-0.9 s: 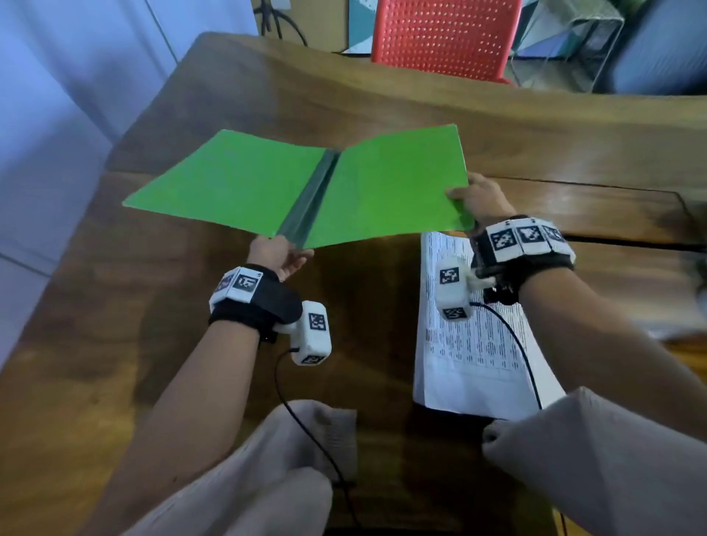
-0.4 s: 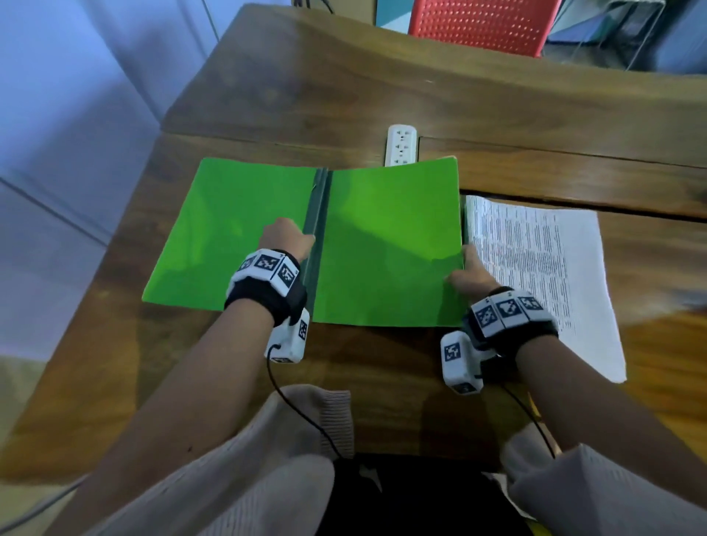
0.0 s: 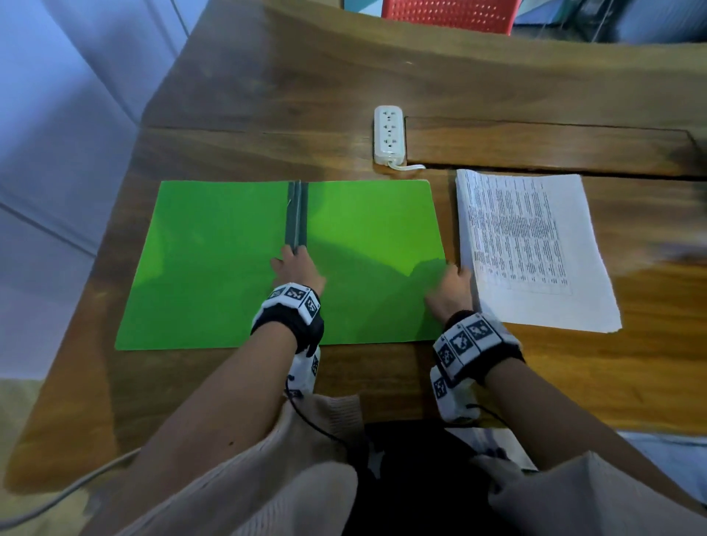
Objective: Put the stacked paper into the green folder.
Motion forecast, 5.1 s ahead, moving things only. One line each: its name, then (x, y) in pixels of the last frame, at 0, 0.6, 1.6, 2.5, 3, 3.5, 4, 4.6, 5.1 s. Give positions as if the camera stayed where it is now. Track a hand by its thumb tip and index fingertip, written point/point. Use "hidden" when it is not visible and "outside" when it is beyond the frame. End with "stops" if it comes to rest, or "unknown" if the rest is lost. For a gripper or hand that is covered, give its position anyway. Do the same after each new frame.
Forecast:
green folder: (294, 263) (294, 261) (294, 261) (294, 261) (294, 261) (297, 262) (261, 266) (370, 252) (368, 254)
stack of printed paper: (532, 245) (532, 245) (498, 170) (372, 251) (358, 252) (363, 251) (363, 251) hidden hidden
left hand: (311, 275)/(301, 251) (416, 226)/(396, 201) (438, 224)/(433, 232) (313, 262)/(289, 259) (271, 252)/(251, 251) (182, 282)/(117, 296) (163, 163)/(168, 190) (347, 246)/(349, 254) (340, 249)/(286, 244)
right hand: (433, 296)/(445, 273) (521, 217)/(519, 204) (552, 185)/(560, 157) (411, 264)/(434, 247) (358, 235)/(380, 199) (294, 309)/(302, 269) (294, 280)/(302, 264) (435, 269)/(440, 273) (418, 268)/(446, 265)

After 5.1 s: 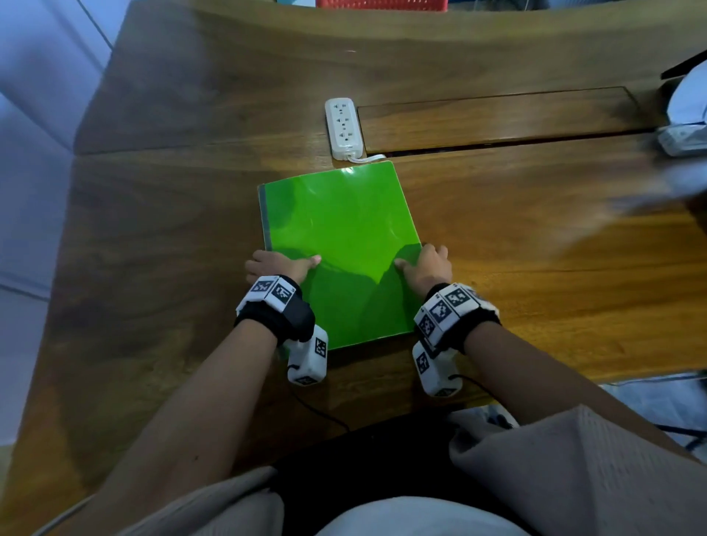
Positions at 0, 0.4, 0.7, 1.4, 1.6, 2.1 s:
green folder: (344, 254) (347, 237) (405, 173) (619, 232) (627, 240) (668, 245)
left hand: (314, 255)/(257, 258) (313, 227)/(274, 222) (365, 181)/(348, 174) (564, 224)/(552, 227) (581, 228)/(554, 233) (607, 241)/(582, 235)
right hand: (396, 260)/(423, 253) (403, 251)/(424, 248) (477, 195)/(466, 209) outside (703, 229)/outside (631, 241)/(633, 213)

